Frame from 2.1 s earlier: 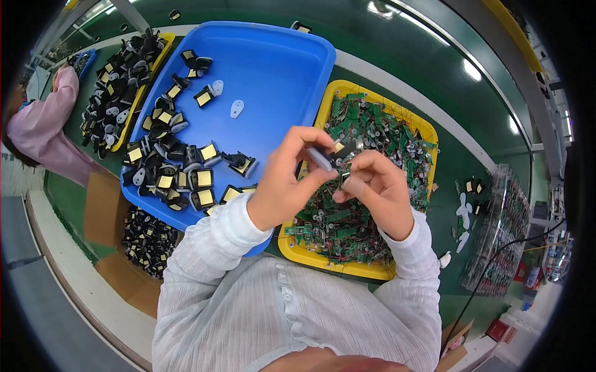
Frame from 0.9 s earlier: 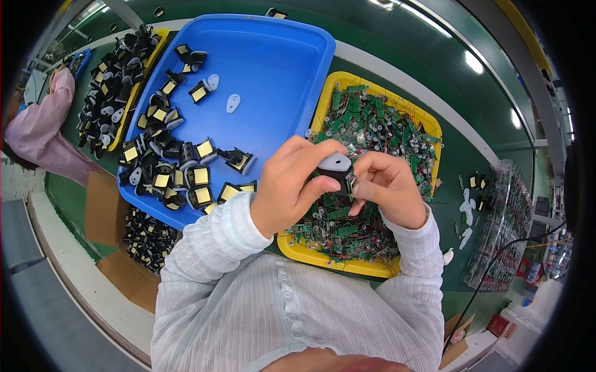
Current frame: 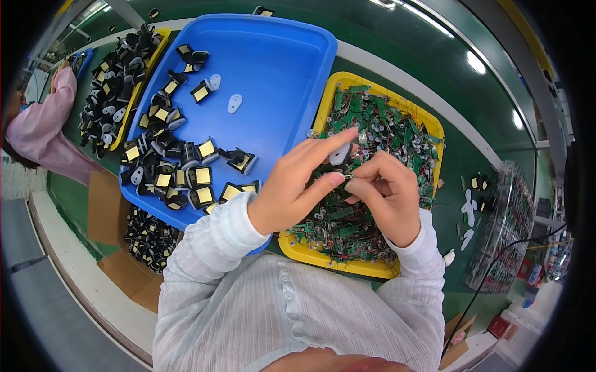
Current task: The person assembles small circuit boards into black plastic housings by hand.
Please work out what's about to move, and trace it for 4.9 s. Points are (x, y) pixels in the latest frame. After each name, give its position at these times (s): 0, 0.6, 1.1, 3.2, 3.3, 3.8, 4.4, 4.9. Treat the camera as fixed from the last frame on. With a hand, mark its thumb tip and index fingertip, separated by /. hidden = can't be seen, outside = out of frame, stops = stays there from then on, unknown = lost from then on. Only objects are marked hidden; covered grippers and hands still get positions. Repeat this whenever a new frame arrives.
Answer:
black housing with gray cap: (341, 160) (327, 126) (390, 53) (347, 36) stops
black housing with gray cap: (202, 91) (202, 91) (201, 87) (347, 146) (350, 147) (351, 145) (354, 154) (356, 151)
small green circuit board with wires: (348, 177) (337, 138) hidden hidden hidden hidden hidden hidden
small green circuit board with wires: hidden hidden hidden (362, 156) (360, 163) (357, 166) (363, 170) (369, 173)
left hand: (338, 175)/(352, 130) (325, 144)/(315, 99) (226, 93)/(212, 85) (344, 170)/(344, 144) (344, 171)/(344, 149) (347, 173)/(344, 153) (345, 186)/(349, 168) (343, 177)/(351, 156)
right hand: (350, 184)/(355, 180) (347, 142)/(347, 137) (393, 59)/(396, 56) (363, 160)/(362, 145) (365, 163)/(362, 153) (359, 172)/(360, 169) (357, 179)/(361, 176) (358, 180)/(355, 177)

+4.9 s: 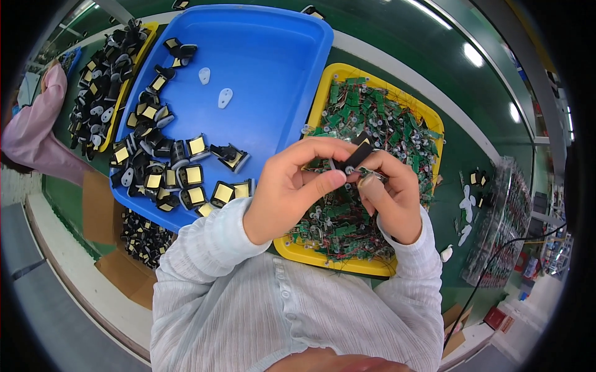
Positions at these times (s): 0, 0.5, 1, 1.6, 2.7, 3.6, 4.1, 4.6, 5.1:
black housing with gray cap: (355, 155) (339, 154) (326, 154) (334, 168) (324, 150) (363, 43) stops
black housing with gray cap: (235, 159) (235, 159) (235, 159) (235, 159) (235, 159) (259, 120) (277, 110) (330, 150) (345, 148)
small green circuit board with wires: (367, 174) (344, 169) (351, 172) (357, 174) (352, 165) hidden hidden hidden hidden
left hand: (339, 178)/(348, 156) (327, 162)/(333, 150) (333, 169)/(329, 134) (339, 175)/(335, 145) (339, 179)/(339, 113) (265, 133)/(251, 125) (262, 101)/(273, 92) (332, 169)/(330, 143) (338, 185)/(341, 160)
right hand: (355, 181)/(352, 177) (347, 178)/(344, 166) (358, 181)/(355, 165) (361, 180)/(365, 168) (363, 173)/(363, 163) (396, 110)/(393, 92) (339, 169)/(345, 152) (360, 173)/(353, 151) (352, 176)/(356, 163)

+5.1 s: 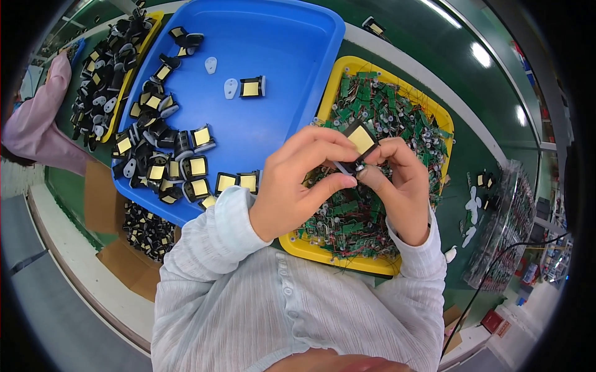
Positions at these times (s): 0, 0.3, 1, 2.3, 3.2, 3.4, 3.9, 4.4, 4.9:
black housing with gray cap: (357, 144) (361, 148) (363, 146) (342, 171) (344, 178) (343, 174) (341, 175) (344, 176) (346, 165)
left hand: (347, 182)/(352, 156) (343, 179)/(353, 163) (349, 170)/(353, 151) (342, 169)/(340, 142) (351, 178)/(346, 150) (347, 173)/(338, 145) (346, 170)/(339, 142) (351, 185)/(348, 140) (352, 176)/(358, 122)
right hand: (362, 173)/(367, 160) (359, 178)/(366, 160) (357, 171)/(360, 165) (368, 178)/(371, 164) (367, 182)/(371, 169) (365, 179)/(370, 166) (367, 179)/(374, 166) (358, 182)/(361, 180) (356, 183)/(359, 176)

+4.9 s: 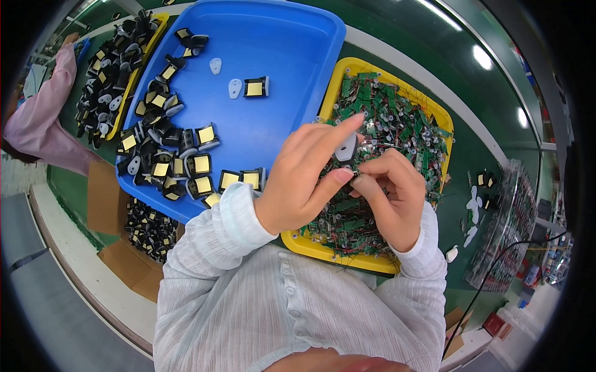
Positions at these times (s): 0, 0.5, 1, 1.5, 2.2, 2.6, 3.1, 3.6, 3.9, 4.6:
black housing with gray cap: (346, 153) (398, 42) (404, 46) (378, 32) stops
black housing with gray cap: (256, 87) (256, 87) (279, 93) (299, 111) (351, 147) (352, 144) stops
small green circuit board with wires: hidden hidden hidden hidden (372, 143) (368, 157) (357, 158) (355, 163) (359, 168) hidden
left hand: (353, 171)/(358, 118) (286, 107)/(278, 81) (284, 106)/(274, 98) (306, 121)/(301, 101) (348, 169)/(347, 146) (348, 165)/(348, 140) (345, 162)/(347, 139) (342, 168)/(347, 147) (345, 171)/(349, 149) (340, 168)/(351, 152)
right hand: (357, 179)/(360, 172) (410, 57)/(410, 53) (414, 58)/(418, 52) (342, 145)/(343, 128) (376, 148)/(371, 147) (359, 166)/(359, 156) (359, 164)/(364, 158) (356, 164)/(364, 162) (362, 171)/(369, 169) (358, 164)/(368, 161)

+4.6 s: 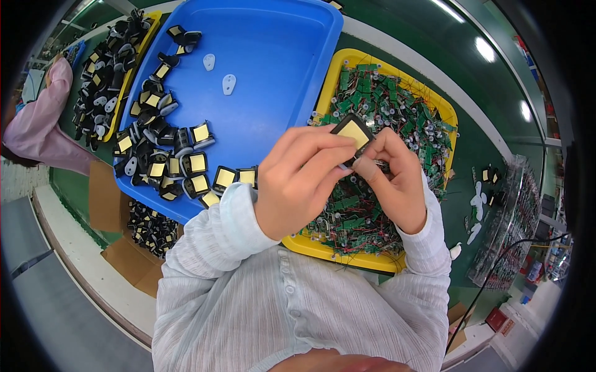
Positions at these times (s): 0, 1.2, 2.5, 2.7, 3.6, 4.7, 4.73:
black housing with gray cap: (352, 137) (344, 142) (343, 168) (338, 166) (350, 141) (384, 32) (384, 32)
small green circuit board with wires: hidden (347, 166) (360, 168) (357, 170) (367, 161) hidden hidden
left hand: (338, 166)/(349, 150) (338, 149)/(339, 130) (347, 171)/(340, 145) (346, 173)/(338, 142) (341, 159)/(347, 109) (241, 107)/(238, 96) (242, 106)/(240, 95)
right hand: (357, 161)/(368, 157) (353, 172)/(352, 158) (368, 176)/(373, 162) (362, 175)/(366, 163) (373, 168)/(377, 162) (359, 151)/(357, 134) (356, 153)/(354, 137)

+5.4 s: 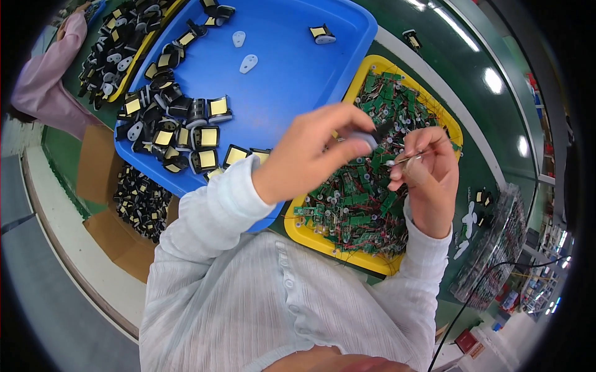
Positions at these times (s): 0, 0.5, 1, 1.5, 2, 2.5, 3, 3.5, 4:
black housing with gray cap: (371, 138) (378, 139) (376, 135) (378, 145) (380, 140) (374, 144) (367, 150) (369, 159) (364, 160)
small green circuit board with wires: (402, 160) (377, 161) (376, 160) (377, 160) (379, 159) (365, 163) (390, 167) (388, 169) (378, 173)
left hand: (359, 138)/(360, 123) (372, 163)/(374, 139) (362, 170)/(369, 144) (360, 177)/(374, 157) (369, 156)/(377, 136) (362, 150)/(370, 138) (369, 159)/(374, 128) (372, 160)/(367, 137) (369, 166)/(369, 140)
right hand: (406, 162)/(418, 141) (376, 167)/(379, 158) (376, 164)/(379, 164) (374, 169)/(384, 172) (371, 170)/(375, 162) (367, 175)/(367, 161) (390, 179)/(392, 161) (391, 177)/(396, 164) (381, 179)/(383, 169)

